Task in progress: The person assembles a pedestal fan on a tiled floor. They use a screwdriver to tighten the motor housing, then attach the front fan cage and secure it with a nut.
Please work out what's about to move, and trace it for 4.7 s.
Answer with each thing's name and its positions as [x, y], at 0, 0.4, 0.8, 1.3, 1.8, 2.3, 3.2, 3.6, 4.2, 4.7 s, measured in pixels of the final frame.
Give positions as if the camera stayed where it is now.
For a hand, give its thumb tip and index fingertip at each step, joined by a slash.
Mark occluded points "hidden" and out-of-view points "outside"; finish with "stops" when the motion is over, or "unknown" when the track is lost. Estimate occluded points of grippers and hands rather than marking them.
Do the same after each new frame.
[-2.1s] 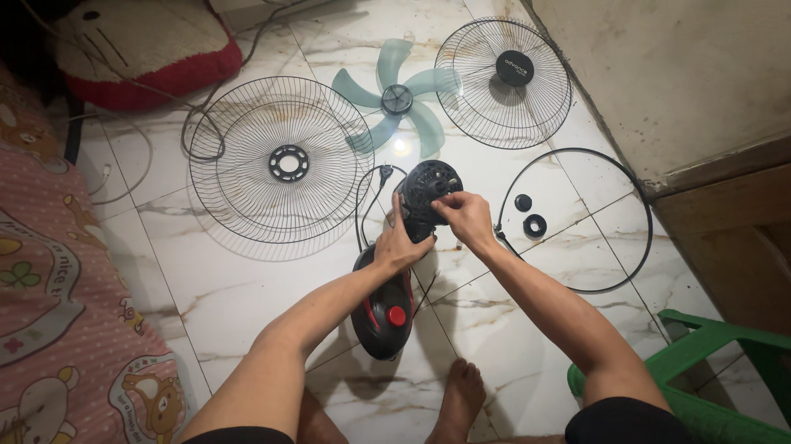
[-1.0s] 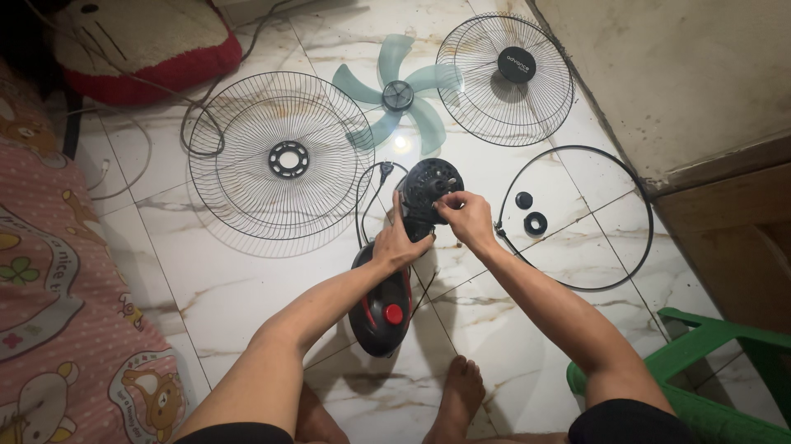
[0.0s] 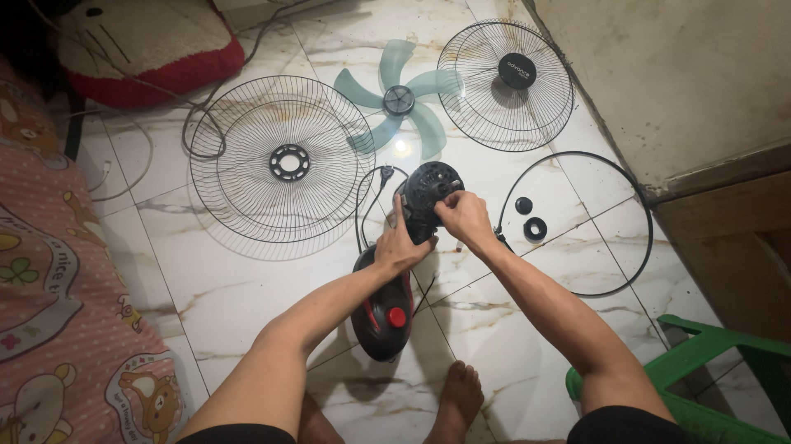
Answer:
green-handled screwdriver: [459, 247] [459, 247] [459, 247] [459, 247] [459, 247] [459, 247] [459, 247] [459, 247] [459, 247] [492, 213]
right hand: [438, 203]/[446, 207] [434, 203]/[441, 206] [437, 204]/[442, 206] [433, 210]/[436, 204] [433, 212]/[432, 205] [445, 200]/[445, 198] [440, 206]/[439, 208] [438, 207]/[445, 210] [454, 240]/[471, 245] [498, 227]/[494, 225]

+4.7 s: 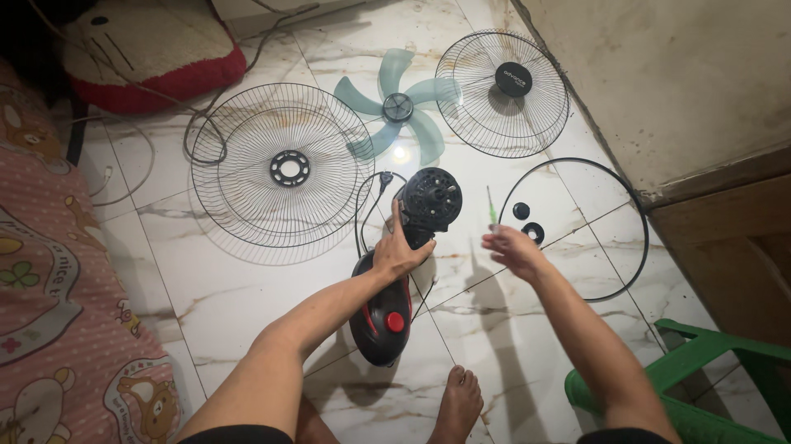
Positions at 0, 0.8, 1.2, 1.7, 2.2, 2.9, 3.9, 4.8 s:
green-handled screwdriver: [492, 215] [474, 211] [482, 215] [472, 208] [467, 205] [457, 194] [447, 204] [444, 206]
right hand: [496, 233]/[492, 231] [483, 215]/[484, 209] [483, 208]/[480, 207] [477, 203]/[465, 204] [471, 204]/[460, 203] [448, 200]/[459, 178] [448, 196]/[472, 199] [441, 204]/[461, 201]

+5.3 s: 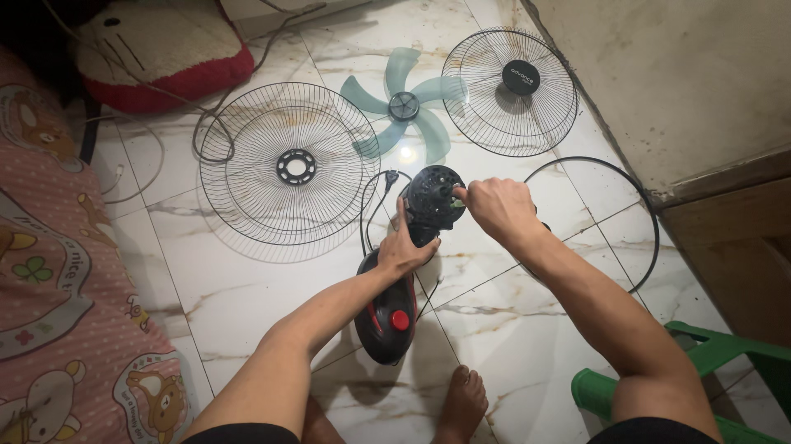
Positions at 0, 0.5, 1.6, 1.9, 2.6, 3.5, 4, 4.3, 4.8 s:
green-handled screwdriver: [459, 202] [459, 203] [452, 204] [455, 204] [457, 203] [454, 212] [453, 213] [448, 206] [493, 186]
left hand: [438, 241]/[391, 196] [435, 246]/[393, 200] [433, 245]/[388, 198] [434, 247]/[390, 200] [434, 247]/[391, 200] [427, 228]/[396, 195] [432, 238]/[394, 197] [433, 240]/[395, 198] [428, 243]/[389, 195]
right hand: [457, 197]/[480, 202] [457, 202]/[470, 193] [452, 207]/[470, 203] [461, 207]/[467, 202] [464, 204]/[477, 196] [461, 215]/[466, 204] [456, 219]/[475, 210] [445, 205]/[464, 210] [466, 215]/[481, 200]

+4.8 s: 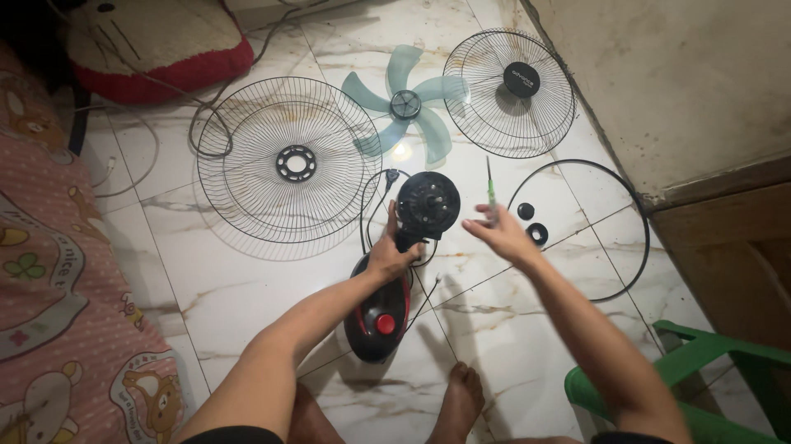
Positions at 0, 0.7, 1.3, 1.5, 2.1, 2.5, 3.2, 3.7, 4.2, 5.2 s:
green-handled screwdriver: [491, 192] [470, 207] [467, 207] [467, 202] [465, 221] [453, 219] [454, 215] [438, 215] [453, 221] [455, 212]
left hand: [424, 248]/[386, 199] [415, 242]/[388, 204] [415, 239]/[387, 205] [414, 240]/[386, 207] [425, 230]/[389, 202] [423, 229]/[388, 200] [426, 231]/[389, 201] stops
right hand: [463, 221]/[478, 206] [443, 221]/[438, 209] [446, 219]/[442, 212] [468, 211]/[453, 212] [476, 232]/[476, 223] [463, 225]/[463, 221] [465, 222]/[462, 217] [441, 210]/[455, 198] [462, 228]/[475, 225] [469, 216]/[467, 210]

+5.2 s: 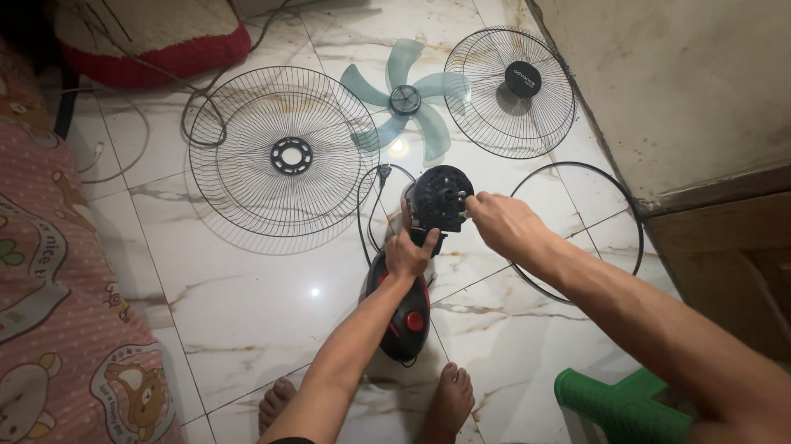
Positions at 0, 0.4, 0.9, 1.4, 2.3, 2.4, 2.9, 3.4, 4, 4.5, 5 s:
green-handled screwdriver: [466, 213] [468, 221] [461, 214] [462, 218] [463, 216] [463, 216] [463, 215] [456, 213] [456, 216] [464, 214] [489, 200]
right hand: [480, 218]/[478, 212] [473, 211]/[474, 228] [485, 225]/[482, 217] [469, 211]/[478, 228] [466, 214]/[460, 208] [462, 213]/[461, 209] [474, 223]/[472, 208] [473, 219]/[468, 217] [461, 216]/[467, 214] [462, 208]/[473, 216] [497, 199]/[495, 209]

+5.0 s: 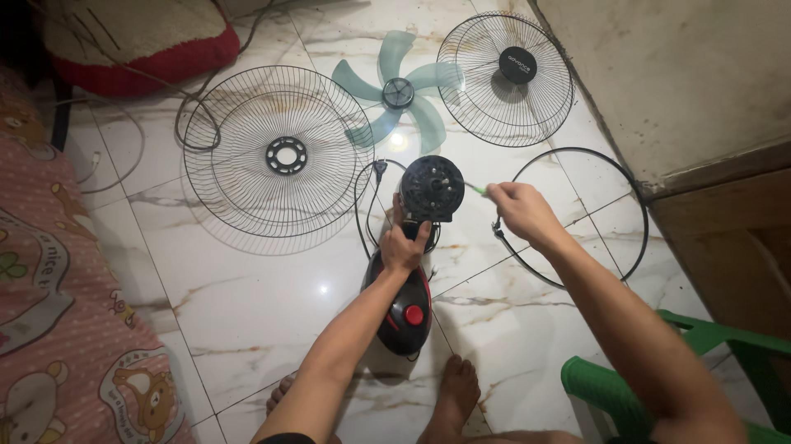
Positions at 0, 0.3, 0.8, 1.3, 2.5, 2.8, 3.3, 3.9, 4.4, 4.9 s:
black and red fan body with motor: [413, 244] [413, 245] [413, 248] [414, 247] [398, 237] [397, 235] [397, 236] [410, 238] stops
green-handled screwdriver: [481, 190] [499, 187] [497, 186] [479, 235] hidden hidden [460, 242] stops
small metal screw: hidden hidden hidden hidden [447, 195] [432, 168] [438, 191] [490, 176] hidden hidden
left hand: [429, 224]/[392, 192] [431, 224]/[391, 193] [432, 229]/[393, 196] [425, 224]/[392, 196] [405, 213]/[367, 190] [405, 211]/[367, 189] [411, 212]/[370, 187] [437, 222]/[399, 183] [445, 225]/[408, 183] [448, 227]/[409, 186]
right hand: [493, 189]/[492, 199] [471, 198]/[483, 210] [479, 193]/[475, 203] [468, 244]/[477, 242] [447, 200]/[448, 193] [430, 169]/[432, 167] [439, 184]/[441, 182] [493, 181]/[496, 173] [442, 181]/[443, 178] [444, 187]/[443, 182]

